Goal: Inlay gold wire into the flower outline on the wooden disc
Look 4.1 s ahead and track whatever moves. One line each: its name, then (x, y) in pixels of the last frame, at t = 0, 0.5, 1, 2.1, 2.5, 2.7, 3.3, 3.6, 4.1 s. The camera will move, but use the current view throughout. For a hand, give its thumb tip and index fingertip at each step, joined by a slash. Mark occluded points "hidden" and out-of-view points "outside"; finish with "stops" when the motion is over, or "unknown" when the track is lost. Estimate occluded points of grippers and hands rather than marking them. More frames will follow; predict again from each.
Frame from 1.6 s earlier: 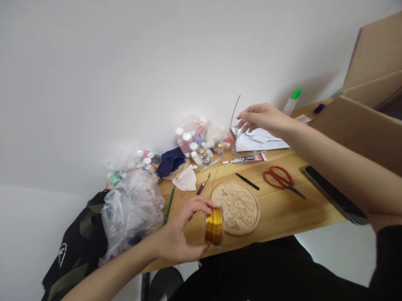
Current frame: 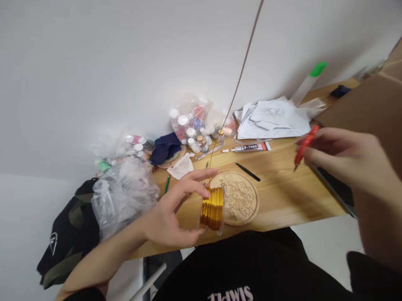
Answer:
spool of gold wire: (212, 209) (228, 205) (233, 209) (233, 206) (236, 213) (241, 215) (237, 232) (185, 190) (161, 171)
red-handled scissors: (305, 147) (281, 157) (279, 166) (285, 158) (287, 173) (277, 168) stops
length of gold wire: (239, 82) (244, 79) (246, 81) (197, 102) (214, 131) (222, 144) (243, 179) (282, 171) (291, 170)
left hand: (204, 228)/(210, 199) (213, 225)/(227, 199) (224, 231)/(233, 204) (222, 227)/(231, 198) (222, 230)/(236, 204) (227, 232)/(244, 206) (225, 251)/(241, 225) (184, 201)/(182, 181) (163, 178)/(161, 166)
right hand: (297, 148)/(300, 150) (304, 138)/(274, 148) (318, 145)/(269, 151) (311, 136)/(286, 149) (278, 170)/(288, 175) (274, 166)/(276, 166) (243, 157)/(245, 173) (288, 145)/(288, 162) (296, 142)/(297, 160)

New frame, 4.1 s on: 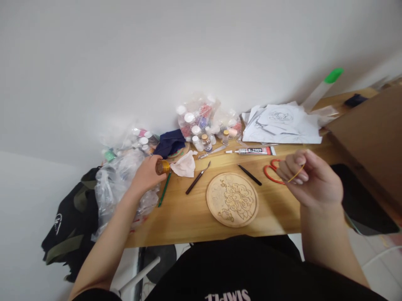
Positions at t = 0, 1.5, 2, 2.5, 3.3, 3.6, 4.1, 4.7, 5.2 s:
length of gold wire: (293, 176) (233, 223) (223, 246) (241, 258) (238, 276) (239, 257) (240, 227) (234, 227) (236, 230)
left hand: (165, 173)/(163, 161) (210, 228)/(216, 216) (197, 225)/(212, 228) (233, 247)/(237, 255) (227, 272)/(232, 270) (232, 260)/(239, 256) (235, 235)/(241, 232) (230, 234)/(236, 236) (233, 238)/(239, 241)
right hand: (302, 149)/(301, 167) (247, 248)/(263, 260) (246, 259)/(259, 271) (247, 245)/(239, 242) (246, 286)/(244, 268) (245, 265)/(237, 258) (247, 230)/(242, 224) (237, 230)/(234, 224) (239, 234)/(235, 226)

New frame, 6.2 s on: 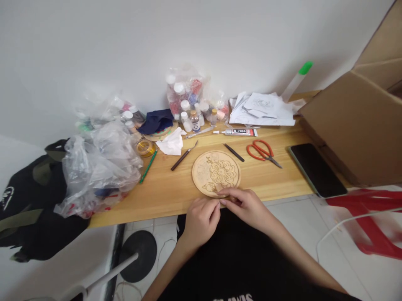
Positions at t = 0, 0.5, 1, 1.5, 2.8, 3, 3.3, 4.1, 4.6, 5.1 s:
length of gold wire: (219, 197) (198, 196) (194, 207) (195, 204) stops
left hand: (215, 203)/(221, 206) (199, 197)/(196, 198) (198, 204)/(194, 210) (197, 200)/(195, 206) stops
right hand: (221, 200)/(215, 197) (208, 202)/(203, 200) (202, 213)/(197, 216) stops

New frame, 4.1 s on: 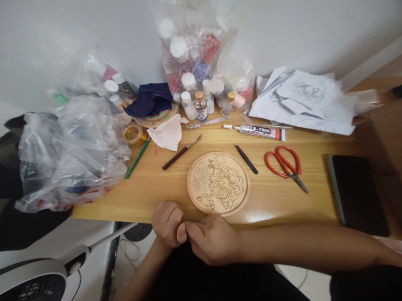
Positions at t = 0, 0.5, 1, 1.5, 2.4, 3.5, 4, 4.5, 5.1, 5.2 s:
right hand: (190, 237)/(186, 239) (191, 237)/(187, 239) (190, 238)/(186, 239) (190, 238)/(187, 239) (191, 238)/(186, 240) (191, 238)/(186, 238) (191, 239)/(186, 239) (190, 238)/(186, 235) (190, 237)/(186, 229) (191, 236)/(186, 229)

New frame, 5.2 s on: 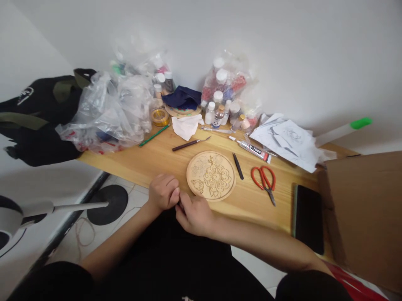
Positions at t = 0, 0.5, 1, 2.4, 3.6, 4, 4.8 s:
length of gold wire: (179, 191) (174, 194) (188, 189) (213, 200) (215, 167) (230, 153) (224, 164)
wooden disc with flower outline: (211, 176) (211, 176) (211, 176) (211, 176) (211, 176) (210, 177) (200, 188)
left hand: (187, 190)/(181, 184) (190, 177)/(170, 185) (209, 176)/(192, 173) (200, 191)/(198, 193) (202, 169)/(211, 167) (193, 161)/(193, 157) (184, 167)/(189, 161)
right hand: (177, 207)/(174, 201) (175, 217)/(170, 208) (174, 206)/(174, 210) (221, 213)/(229, 226) (224, 173)/(218, 172) (234, 154)/(228, 155) (227, 165)/(222, 170)

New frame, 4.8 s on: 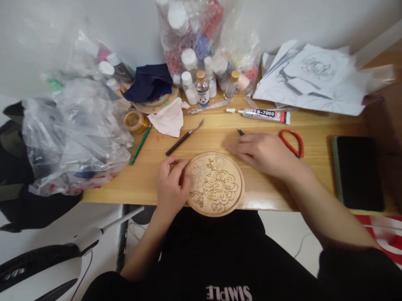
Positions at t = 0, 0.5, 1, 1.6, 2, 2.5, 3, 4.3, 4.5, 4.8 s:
length of gold wire: (231, 149) (225, 150) (223, 147) (223, 149) (230, 142) (227, 140) (224, 139) (252, 149) stops
left hand: (186, 171)/(189, 161) (203, 177)/(211, 160) (201, 169)/(204, 160) (210, 153)/(208, 158) (227, 143)/(222, 147) (223, 143)/(217, 145) (216, 139)/(212, 139) (213, 185)/(211, 161) stops
right hand: (235, 150)/(231, 155) (227, 149)/(221, 149) (227, 149)/(220, 148) (227, 151)/(221, 146) (235, 143)/(230, 143) (230, 142)/(227, 143) (227, 142)/(222, 140) stops

